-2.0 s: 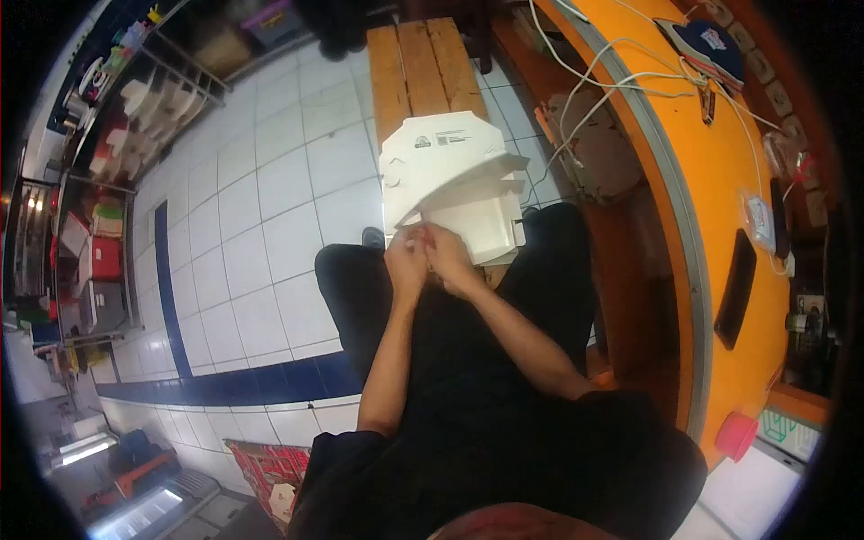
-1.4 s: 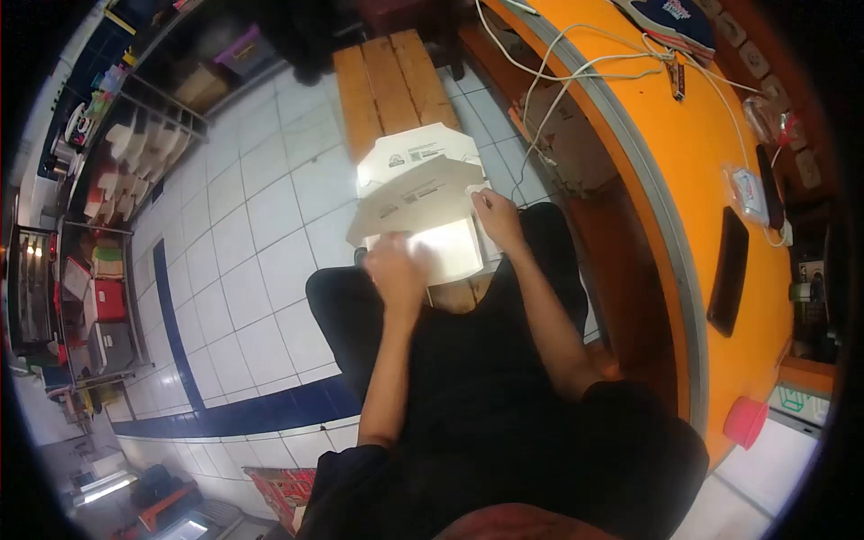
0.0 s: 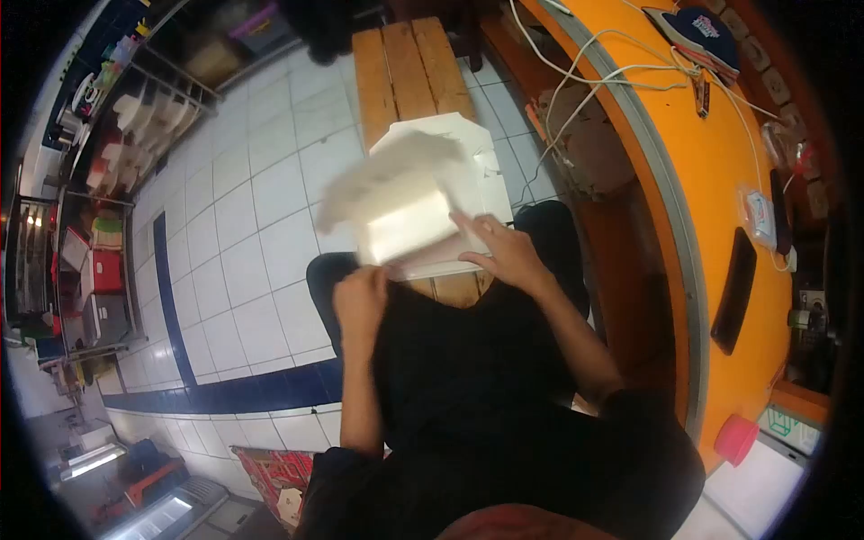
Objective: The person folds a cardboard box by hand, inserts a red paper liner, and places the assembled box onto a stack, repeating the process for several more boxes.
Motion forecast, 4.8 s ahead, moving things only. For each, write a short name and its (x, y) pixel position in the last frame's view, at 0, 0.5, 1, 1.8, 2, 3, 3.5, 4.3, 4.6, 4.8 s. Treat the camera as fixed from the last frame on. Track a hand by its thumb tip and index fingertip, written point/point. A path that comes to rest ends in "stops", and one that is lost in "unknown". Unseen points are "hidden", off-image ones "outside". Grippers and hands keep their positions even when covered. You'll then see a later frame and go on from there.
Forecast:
white and red cardboard box: (473, 169) (473, 169) (473, 169) (422, 210) (418, 211) (422, 204) (443, 202) (452, 208) (458, 208) (461, 206)
left hand: (383, 266)/(376, 270) (302, 456)/(287, 464) (348, 246)/(334, 238) (391, 231)/(370, 213) (397, 229)/(374, 211) (410, 240)/(395, 221) (428, 250)/(420, 216) (462, 199)/(464, 194) (471, 209)/(471, 195) (483, 227)/(482, 209)
right hand: (467, 252)/(461, 213) (495, 200)/(510, 191) (499, 200)/(510, 195) (500, 204)/(509, 202) (495, 208)/(506, 198) (473, 218)/(481, 201) (477, 224)/(475, 211) (499, 228)/(505, 217) (487, 224)/(490, 219) (489, 223)/(492, 219)

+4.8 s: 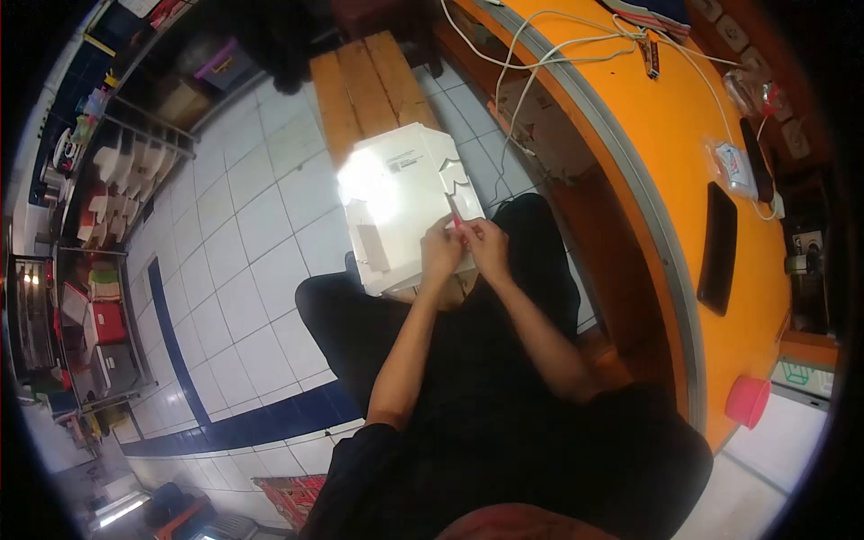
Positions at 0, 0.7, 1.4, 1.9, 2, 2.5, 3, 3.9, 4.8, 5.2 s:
white and red cardboard box: (402, 213) (389, 216) (376, 210) (391, 203) (388, 209) (411, 217) (418, 220) (406, 229) (386, 224) (256, 507)
left hand: (455, 229)/(452, 212) (362, 232)/(377, 232) (373, 230)/(374, 231) (381, 229)/(385, 229) (357, 225)/(369, 225) (365, 236)/(367, 235) (387, 247)/(384, 251) (440, 216)/(447, 225) (368, 276)/(361, 282) (271, 477)/(253, 482)
right hand: (461, 224)/(464, 220) (460, 219)/(462, 213) (408, 264)/(416, 263) (408, 254)/(415, 249) (407, 261)/(412, 254) (392, 262)/(393, 255) (411, 238)/(417, 221) (448, 205)/(453, 209) (444, 254)/(436, 235) (459, 203)/(480, 184)

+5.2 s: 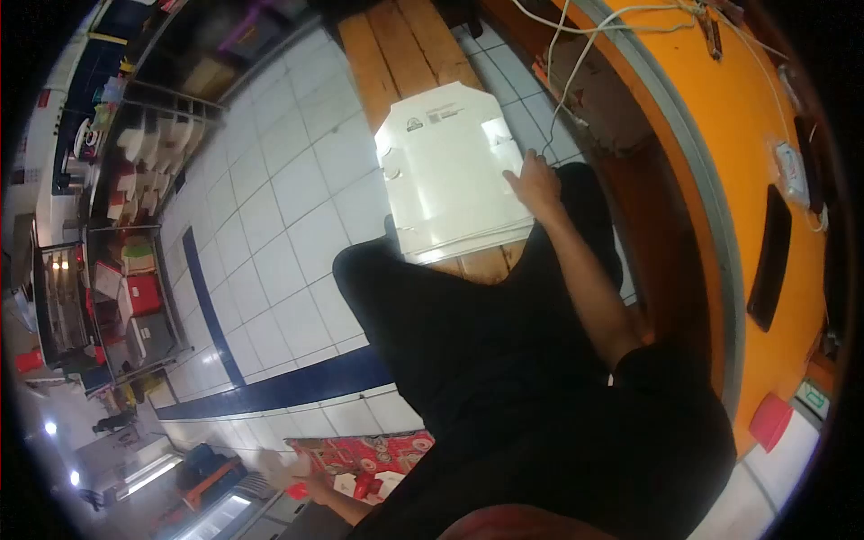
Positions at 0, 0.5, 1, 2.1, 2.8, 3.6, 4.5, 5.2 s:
white and red cardboard box: (452, 169) (452, 166) (452, 169) (434, 182) (447, 176) (410, 206) (413, 180) (441, 185)
left hand: (302, 443)/(284, 447) (335, 274)/(320, 263) (420, 214)/(408, 214) (473, 178)/(479, 182) (475, 196)/(477, 177) (405, 209)/(410, 209) (421, 208)/(424, 209) (393, 204)/(401, 213)
right hand: (506, 171)/(527, 152) (521, 159)/(526, 159) (519, 163)/(519, 160) (508, 200)/(510, 190) (500, 187)/(508, 185) (469, 233)/(474, 196) (444, 239)/(449, 234) (438, 240)/(435, 228)

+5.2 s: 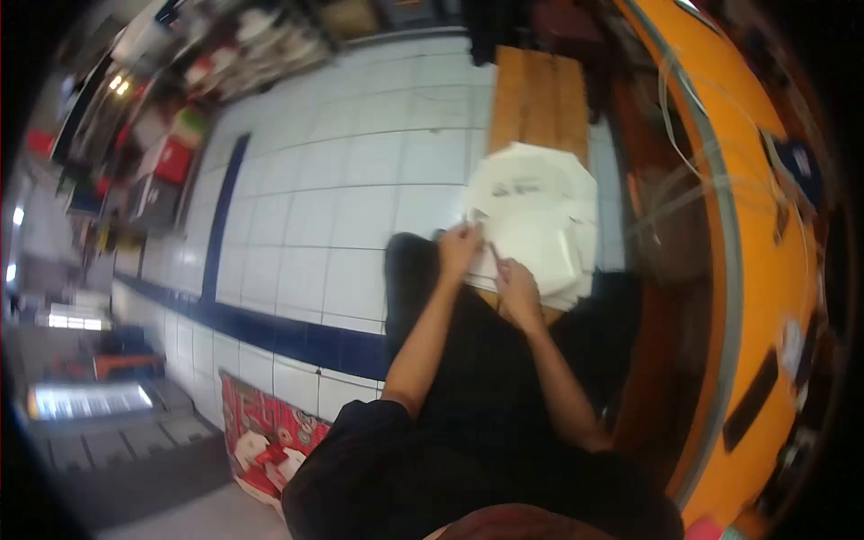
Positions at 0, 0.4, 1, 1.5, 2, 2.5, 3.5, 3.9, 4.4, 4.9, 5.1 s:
white and red cardboard box: (524, 229) (541, 237) (539, 253) (530, 247) (527, 245) (525, 256) hidden hidden hidden hidden hidden
white and red cardboard box: (578, 189) (578, 189) (578, 189) (578, 189) (578, 189) (578, 189) (578, 189) (547, 218) stops
left hand: (479, 221)/(478, 232) (492, 246)/(488, 249) (497, 246)/(488, 247) (559, 269)/(544, 259) (557, 255)/(554, 261) (488, 294)/(483, 277) (312, 411)/(284, 400) (461, 224)/(453, 210) (489, 244)/(479, 223) (531, 249)/(527, 228) (559, 248)/(551, 249)
right hand: (500, 272)/(501, 261) (496, 261)/(499, 254) (596, 236)/(609, 232) (577, 243)/(582, 246) (570, 248)/(572, 252) (547, 304)/(558, 298) (570, 259)/(596, 249) (593, 254)/(592, 255) (579, 261)/(584, 252) (562, 281)/(564, 251) (566, 284)/(574, 250)

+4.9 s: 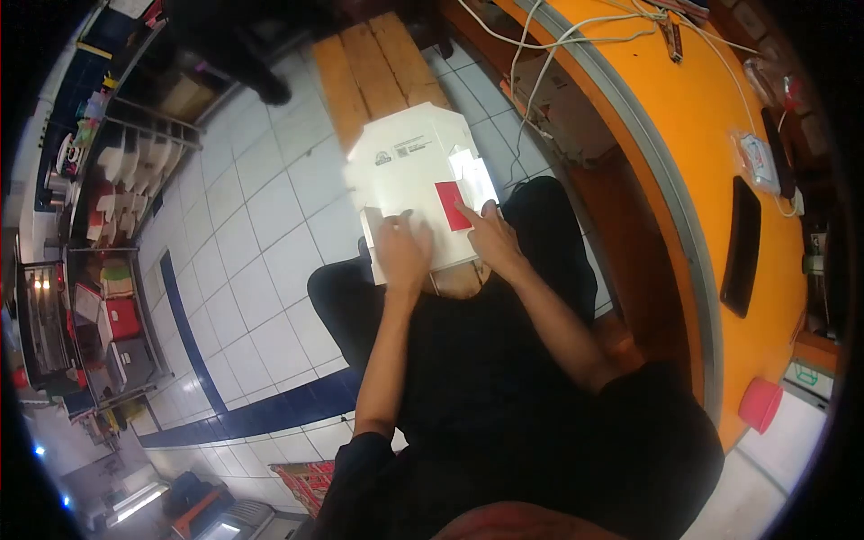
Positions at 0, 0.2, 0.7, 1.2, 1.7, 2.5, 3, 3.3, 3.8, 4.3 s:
white and red cardboard box: (419, 196) (416, 191) (410, 197) (415, 191) (397, 192) (391, 199) (407, 187) (400, 196) (422, 194) (434, 206)
left hand: (423, 221)/(408, 205) (454, 201)/(450, 204) (458, 209)/(463, 203) (434, 223)/(429, 193) (373, 227)/(385, 229) (369, 216)/(372, 211) (393, 215)/(394, 210) (362, 216)/(380, 217) (368, 223)/(372, 225) (395, 231)/(391, 233)
right hand: (475, 229)/(461, 200) (480, 230)/(469, 195) (470, 221)/(472, 212) (465, 220)/(473, 211) (472, 210)/(472, 201) (413, 283)/(412, 272) (416, 253)/(425, 250) (412, 256)/(414, 239) (404, 252)/(405, 241) (394, 245)/(387, 229)

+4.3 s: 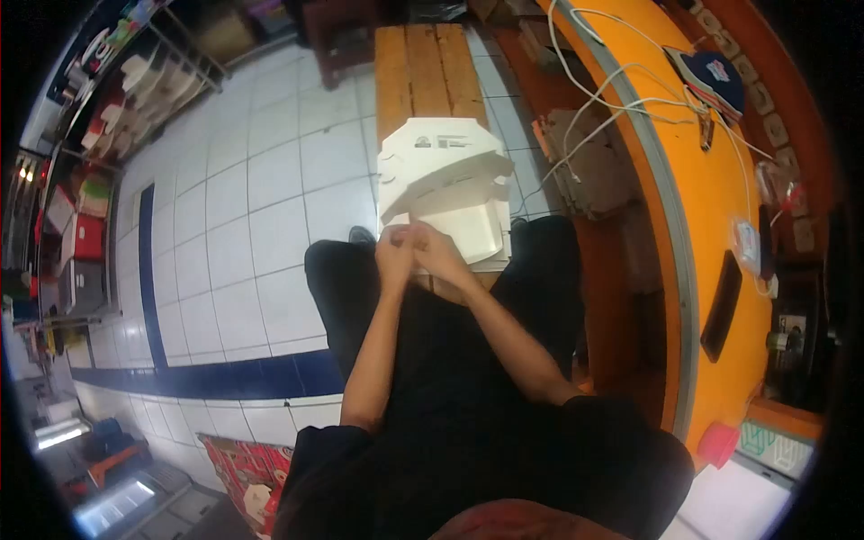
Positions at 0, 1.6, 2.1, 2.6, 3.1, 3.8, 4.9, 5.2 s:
white and red cardboard box: (448, 213) (439, 225) (250, 510) hidden hidden hidden hidden hidden
white and red cardboard box: (435, 143) (435, 143) (435, 143) (435, 143) (435, 143) (435, 143) (441, 198) (447, 199)
left hand: (415, 224)/(407, 225) (402, 272)/(395, 275) (280, 498)/(265, 507) (304, 388)/(278, 377) (386, 220)/(368, 210) (396, 228)/(378, 214) (383, 213)/(374, 200) (390, 216)/(377, 202)
right hand: (409, 237)/(406, 220) (474, 260)/(479, 255) (640, 402)/(692, 369) (669, 507)/(734, 505) (692, 495)/(716, 426) (689, 439)/(684, 421) (576, 253)/(573, 241) (489, 217)/(510, 206)

